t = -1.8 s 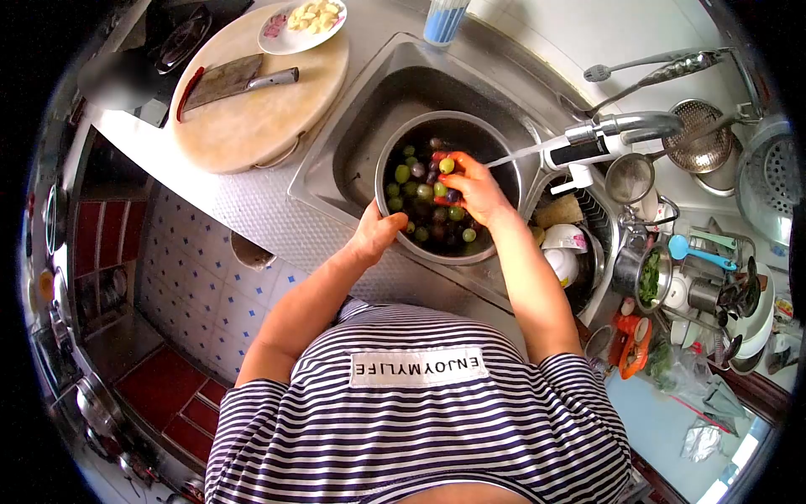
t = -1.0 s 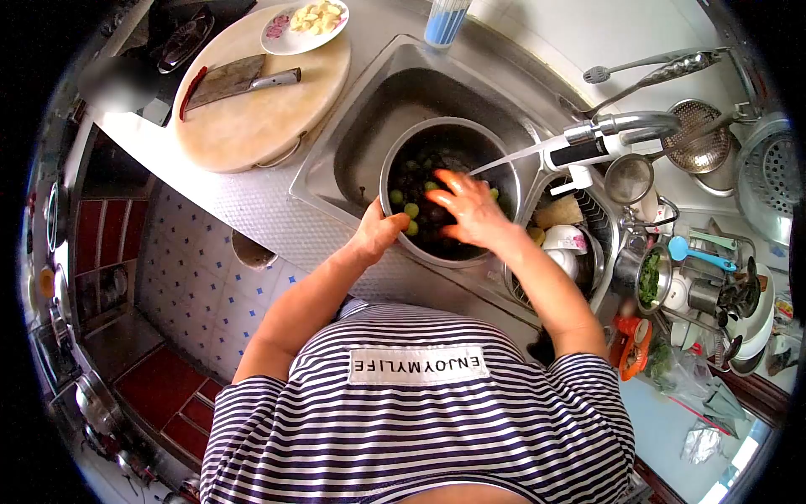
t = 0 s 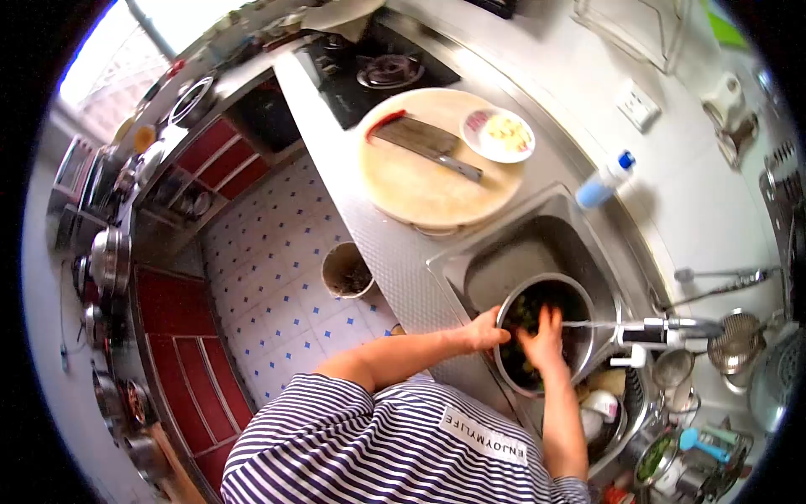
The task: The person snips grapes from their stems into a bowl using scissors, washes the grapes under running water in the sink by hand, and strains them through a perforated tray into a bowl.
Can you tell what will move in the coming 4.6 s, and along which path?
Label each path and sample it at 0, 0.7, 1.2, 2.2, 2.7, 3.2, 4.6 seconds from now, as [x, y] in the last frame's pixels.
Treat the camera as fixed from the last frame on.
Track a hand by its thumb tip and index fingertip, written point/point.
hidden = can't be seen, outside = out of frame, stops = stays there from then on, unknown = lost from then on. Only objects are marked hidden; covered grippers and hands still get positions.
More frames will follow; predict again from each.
left hand: [507, 335]/[516, 312] [506, 341]/[513, 323] [508, 330]/[513, 314] [509, 335]/[510, 333] [507, 337]/[513, 326] [505, 336]/[511, 326] [505, 333]/[507, 331]
right hand: [522, 331]/[545, 305] [541, 332]/[558, 310] [514, 354]/[524, 326] [533, 337]/[549, 315] [513, 341]/[532, 316] [525, 365]/[532, 331] [506, 348]/[520, 325]

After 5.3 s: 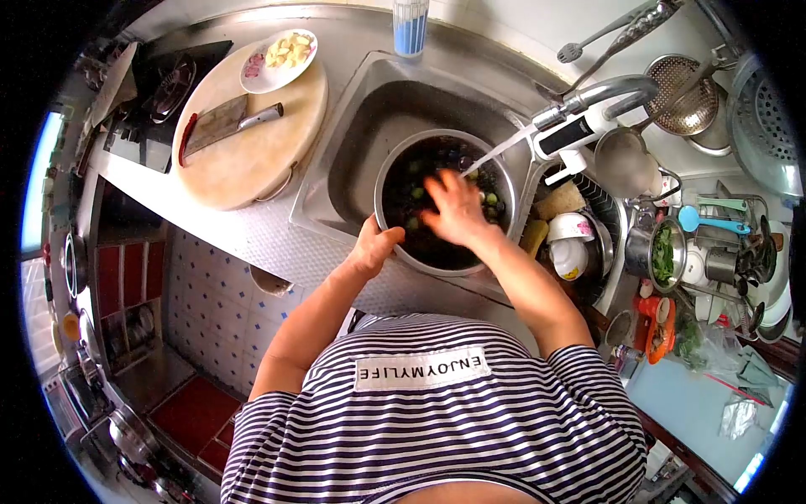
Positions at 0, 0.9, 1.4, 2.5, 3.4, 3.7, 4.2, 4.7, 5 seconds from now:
right hand: [429, 214]/[431, 182] [434, 245]/[422, 212] [447, 227]/[436, 194] [452, 229]/[443, 200] [422, 222]/[422, 187] [437, 211]/[439, 184] [426, 249]/[418, 209] [473, 214]/[470, 196] [547, 175]/[549, 178]

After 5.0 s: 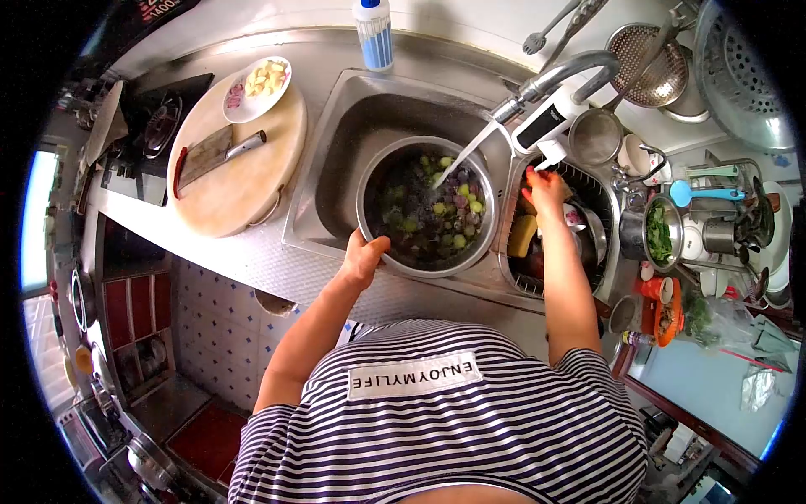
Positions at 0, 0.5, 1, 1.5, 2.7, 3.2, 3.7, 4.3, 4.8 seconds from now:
large steel bowl of grapes: [427, 207] [426, 206] [405, 205] [399, 208] [388, 213] [378, 220] [379, 221] [415, 208] [414, 231]
left hand: [386, 242]/[388, 236] [387, 239]/[389, 233] [371, 239]/[373, 219] [369, 224]/[367, 222] [360, 208]/[341, 211] [344, 223]/[332, 219] [343, 226]/[333, 221] [379, 237]/[363, 243] [371, 258]/[362, 259]
right hand: [528, 168]/[531, 172] [546, 161]/[537, 167] [405, 206]/[411, 163] [385, 217]/[394, 171] [358, 224]/[369, 177] [354, 230]/[363, 183] [356, 229]/[363, 182] [392, 209]/[398, 159] [395, 221]/[383, 173]

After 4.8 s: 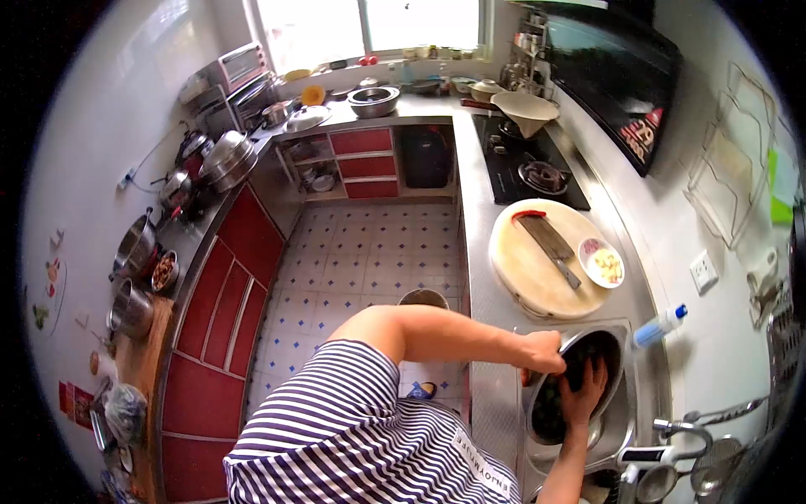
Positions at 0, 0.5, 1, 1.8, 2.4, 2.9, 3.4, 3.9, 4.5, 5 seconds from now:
large steel bowl of grapes: [574, 384] [420, 267] [347, 188] [411, 121] [429, 102] stops
small steel bowl of grapes: hidden hidden [389, 87] [389, 87] [389, 87] [389, 87] [389, 87] [387, 85] [393, 88] [428, 76]
left hand: [556, 365]/[547, 362] [385, 265]/[394, 268] [320, 192]/[326, 196] [386, 114]/[390, 124] [392, 121]/[395, 127] [395, 124]/[398, 130] [404, 108]/[407, 115] [398, 114]/[402, 120] [396, 115]/[400, 121] [417, 100]/[420, 108]
right hand: [563, 377]/[590, 357] [424, 277]/[434, 255] [383, 188]/[399, 185] [426, 130]/[425, 131] [441, 109]/[441, 112] [448, 100]/[450, 103] [435, 84]/[436, 84] [395, 88]/[395, 91] [403, 90]/[404, 92] [440, 82]/[438, 85]

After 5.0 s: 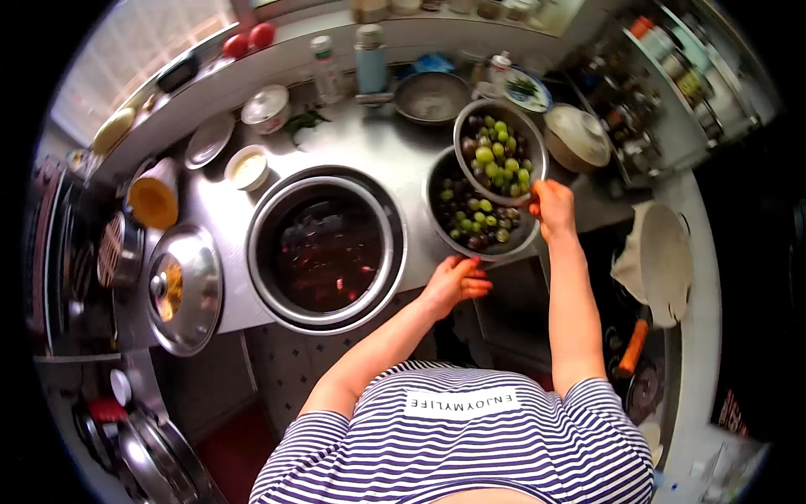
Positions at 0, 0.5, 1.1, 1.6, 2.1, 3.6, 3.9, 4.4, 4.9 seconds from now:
large steel bowl of grapes: [479, 212] [440, 184] [427, 170] [507, 223] [493, 309] [603, 442] [617, 440] [626, 445] [615, 444]
small steel bowl of grapes: [500, 151] [525, 330] [535, 342] [534, 326] hidden [544, 236] stops
left hand: [475, 258]/[474, 260] [428, 220]/[440, 219] [381, 184]/[391, 191] [413, 201]/[430, 214] [401, 261]/[414, 282] [544, 466]/[546, 455] [584, 457]/[580, 447] [630, 458]/[617, 447] [627, 461]/[619, 447]
right hand: [536, 182]/[533, 193] [544, 354]/[538, 351] [533, 377]/[526, 377] [526, 354]/[523, 362] [468, 444]/[463, 439] outside [622, 441]/[657, 428] [621, 430]/[646, 423] [612, 432]/[634, 425]

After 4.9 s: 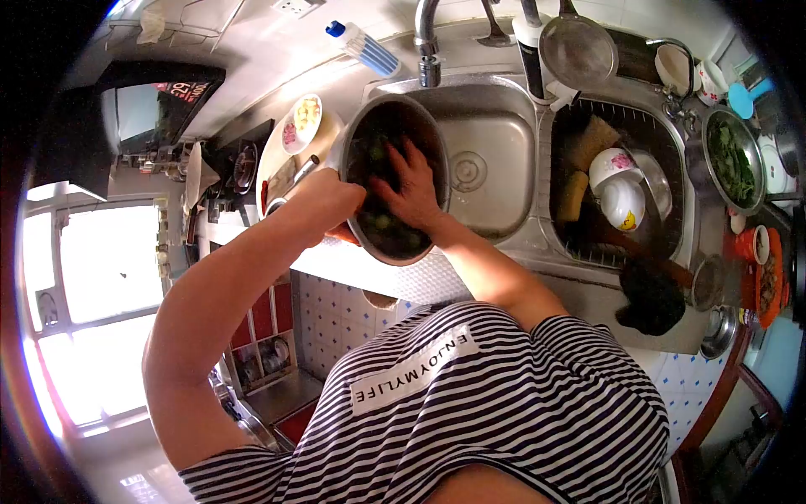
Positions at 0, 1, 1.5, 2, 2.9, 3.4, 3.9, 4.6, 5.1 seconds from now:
large steel bowl of grapes: [392, 179] [404, 174] [402, 173] [403, 173] [407, 173] [409, 180] [392, 235] [388, 263] [376, 271]
left hand: [355, 197]/[351, 202] [379, 186]/[370, 197] [379, 181]/[371, 198] [379, 187]/[366, 195] [381, 185]/[374, 195] [381, 210]/[381, 216] [373, 285]/[384, 282] [371, 316]/[381, 305] [361, 324]/[369, 313]

